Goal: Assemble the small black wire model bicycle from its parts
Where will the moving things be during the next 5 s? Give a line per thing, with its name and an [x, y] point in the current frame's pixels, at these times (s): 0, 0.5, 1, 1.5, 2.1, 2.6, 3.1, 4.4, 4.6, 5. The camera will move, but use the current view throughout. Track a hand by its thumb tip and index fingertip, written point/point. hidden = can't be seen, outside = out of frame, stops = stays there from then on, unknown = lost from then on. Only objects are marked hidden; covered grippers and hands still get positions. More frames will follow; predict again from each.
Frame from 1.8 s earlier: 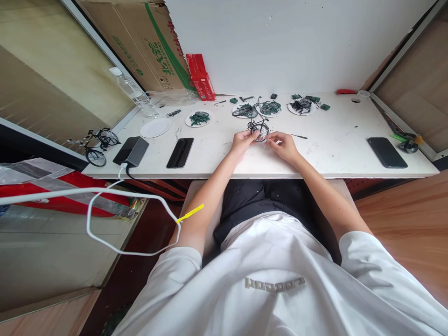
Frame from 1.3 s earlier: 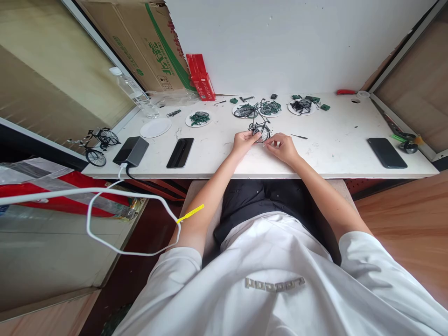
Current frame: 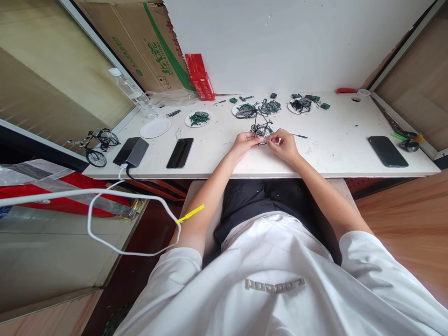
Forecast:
small black wire model bicycle, partly assembled: [258, 121] [249, 119] [247, 117] [248, 117] [248, 118] [250, 119] [255, 121] stops
left hand: [264, 138]/[263, 136] [260, 133]/[258, 132] [258, 131]/[255, 131] [259, 131]/[255, 131] [258, 131]/[255, 131] [260, 133]/[258, 132] [265, 134]/[263, 134] [270, 136]/[267, 136] stops
right hand: [265, 140]/[266, 141] [277, 127]/[278, 132] [273, 141]/[271, 141] [278, 135]/[273, 139] [278, 139]/[274, 142] [277, 140]/[274, 143] [273, 133]/[269, 136] [271, 133]/[269, 133] [268, 134]/[268, 134] [267, 134]/[268, 135]

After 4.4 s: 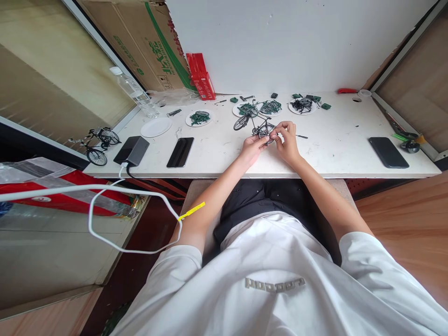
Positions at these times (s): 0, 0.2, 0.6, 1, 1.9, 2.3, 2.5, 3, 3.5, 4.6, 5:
small thin black screwdriver: [302, 136] [302, 136] [302, 136] [302, 136] [302, 136] [302, 136] [302, 136] [302, 136] [300, 136] [270, 135] [270, 135]
left hand: [270, 136]/[267, 136] [270, 137]/[267, 136] [271, 137]/[266, 136] [270, 136]/[266, 135] [270, 137]/[267, 135] [271, 137]/[267, 135] [271, 136]/[268, 135] [271, 135]/[268, 134] [272, 134]/[267, 134] [263, 131]/[260, 131] [264, 132]/[261, 132]
right hand: [271, 133]/[269, 133] [268, 134]/[269, 134] [268, 134]/[268, 135] [268, 134]/[268, 134] [269, 136]/[269, 136] [269, 136]/[269, 136] [269, 136]/[269, 135] [276, 126]/[275, 128] [296, 131]/[302, 137] [271, 135]/[268, 135] [271, 135]/[267, 136]

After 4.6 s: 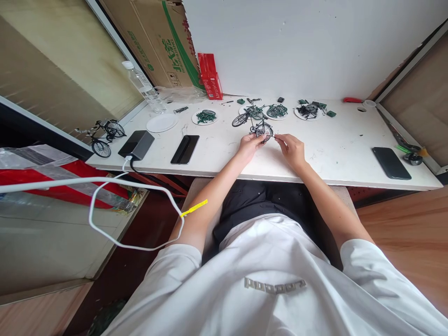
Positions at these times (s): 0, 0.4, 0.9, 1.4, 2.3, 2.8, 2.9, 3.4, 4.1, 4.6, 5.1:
right hand: [277, 138]/[272, 139] [276, 139]/[272, 139] [275, 141]/[272, 139] [276, 139]/[278, 148] [275, 146]/[275, 143] stops

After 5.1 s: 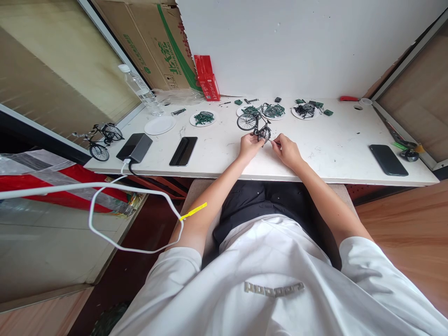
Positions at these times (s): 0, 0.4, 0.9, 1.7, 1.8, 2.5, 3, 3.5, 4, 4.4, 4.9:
small black wire model bicycle, partly assembled: [255, 123] [255, 123] [256, 123] [257, 123] [257, 123] [257, 123] [259, 124] [262, 126] [256, 123] [264, 127] [274, 130]
small thin black screwdriver: [274, 142] [273, 141] [274, 142] [274, 143] [274, 143] [274, 142] [274, 142] [276, 139] [279, 134] [279, 142] hidden
left hand: [267, 139]/[263, 136] [268, 139]/[263, 137] [268, 140]/[263, 137] [268, 139]/[263, 137] [268, 139]/[263, 137] [269, 141]/[264, 138] [270, 141]/[265, 137] [272, 142]/[267, 139] [268, 139]/[263, 139] [270, 144]/[266, 146] [269, 149]/[270, 139]
right hand: [271, 143]/[274, 144] [272, 141]/[274, 144] [271, 142]/[274, 144] [271, 143]/[274, 143] [271, 142]/[274, 143] [271, 141]/[275, 144] [271, 141]/[276, 145] [275, 139]/[278, 148] [279, 136]/[277, 138] [269, 142]/[273, 135] [268, 142]/[272, 141]

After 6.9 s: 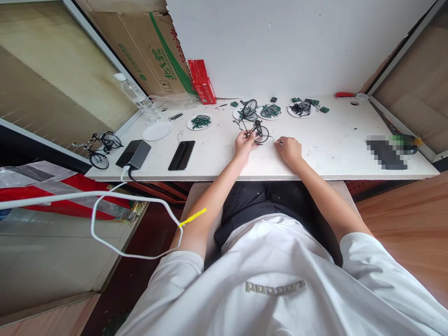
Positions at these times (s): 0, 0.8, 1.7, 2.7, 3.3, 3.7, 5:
small thin black screwdriver: [279, 142] [268, 142] [268, 142] [275, 138] [280, 135] stops
left hand: [258, 128]/[251, 133] [254, 126]/[248, 127] [257, 130]/[251, 129] [269, 143]/[254, 129] [270, 144]/[256, 133] [271, 144]/[258, 132] [269, 141]/[260, 132]
right hand: [277, 143]/[277, 143] [268, 144]/[268, 145] [269, 143]/[269, 144] [271, 139]/[273, 141] stops

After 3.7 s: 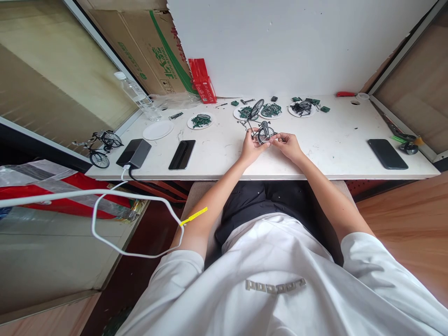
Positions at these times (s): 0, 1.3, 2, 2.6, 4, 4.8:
small black wire model bicycle, partly assembled: [259, 123] [260, 123] [260, 123] [247, 121] [249, 121] [257, 123]
left hand: [272, 143]/[258, 132] [269, 140]/[261, 131] [272, 141]/[261, 131] [264, 133]/[251, 129] [265, 135]/[251, 129] [271, 142]/[259, 132]
right hand: [268, 140]/[271, 141] [268, 139]/[272, 142] [268, 139]/[271, 142] [277, 132]/[278, 133] [277, 138]/[275, 137] [272, 138]/[271, 137]

